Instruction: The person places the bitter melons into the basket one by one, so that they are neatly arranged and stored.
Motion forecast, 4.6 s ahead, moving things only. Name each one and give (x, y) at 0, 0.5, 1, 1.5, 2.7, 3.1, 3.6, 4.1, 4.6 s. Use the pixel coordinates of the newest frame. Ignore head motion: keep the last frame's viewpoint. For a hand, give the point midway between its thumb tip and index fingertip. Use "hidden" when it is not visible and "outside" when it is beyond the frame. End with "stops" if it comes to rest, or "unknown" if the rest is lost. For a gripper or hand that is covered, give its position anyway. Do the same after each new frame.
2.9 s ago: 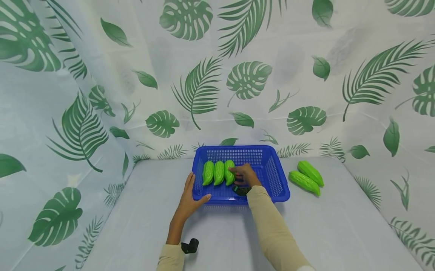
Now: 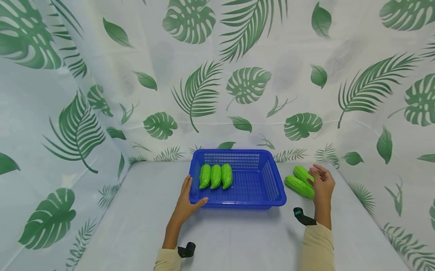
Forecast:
green bitter melon: (300, 187) (300, 187) (300, 187) (300, 187) (299, 183) (303, 183) (296, 183) (293, 170) (285, 162)
right hand: (319, 165) (333, 194) (319, 193) (314, 190) (309, 187) (310, 183) (304, 180) (301, 168) (294, 160)

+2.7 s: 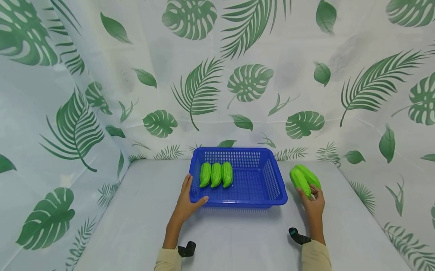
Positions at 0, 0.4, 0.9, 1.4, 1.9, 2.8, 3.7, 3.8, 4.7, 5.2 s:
green bitter melon: (300, 182) (304, 183) (298, 182) (294, 170) (286, 161) (252, 160) (241, 170) (240, 170) (238, 174) (237, 175)
right hand: (311, 186) (311, 182) (306, 179) (303, 167) (295, 159) (261, 157) (250, 168) (250, 168) (248, 171) (246, 173)

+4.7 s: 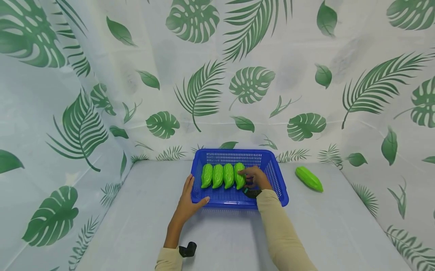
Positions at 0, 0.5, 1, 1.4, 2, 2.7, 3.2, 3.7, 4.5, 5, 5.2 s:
right hand: (250, 173) (248, 174) (250, 173) (250, 173) (249, 173) (250, 173) (252, 172) (263, 157) (315, 193) (327, 193) (326, 190)

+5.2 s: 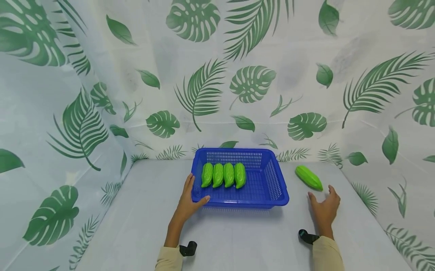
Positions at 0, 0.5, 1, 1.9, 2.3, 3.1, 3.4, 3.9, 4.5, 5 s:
green bitter melon: (309, 178) (309, 178) (308, 177) (318, 178) (323, 175) (315, 169) (309, 164) (283, 154) (259, 159) (254, 167)
right hand: (327, 189) (323, 183) (320, 179) (329, 180) (328, 177) (321, 169) (315, 164) (293, 154) (269, 157) (264, 166)

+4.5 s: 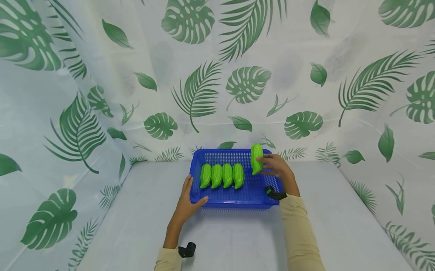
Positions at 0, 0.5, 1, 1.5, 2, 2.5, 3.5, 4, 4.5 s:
green bitter melon: (257, 159) (252, 167) (250, 174) stops
right hand: (267, 157) (262, 166) (262, 171) stops

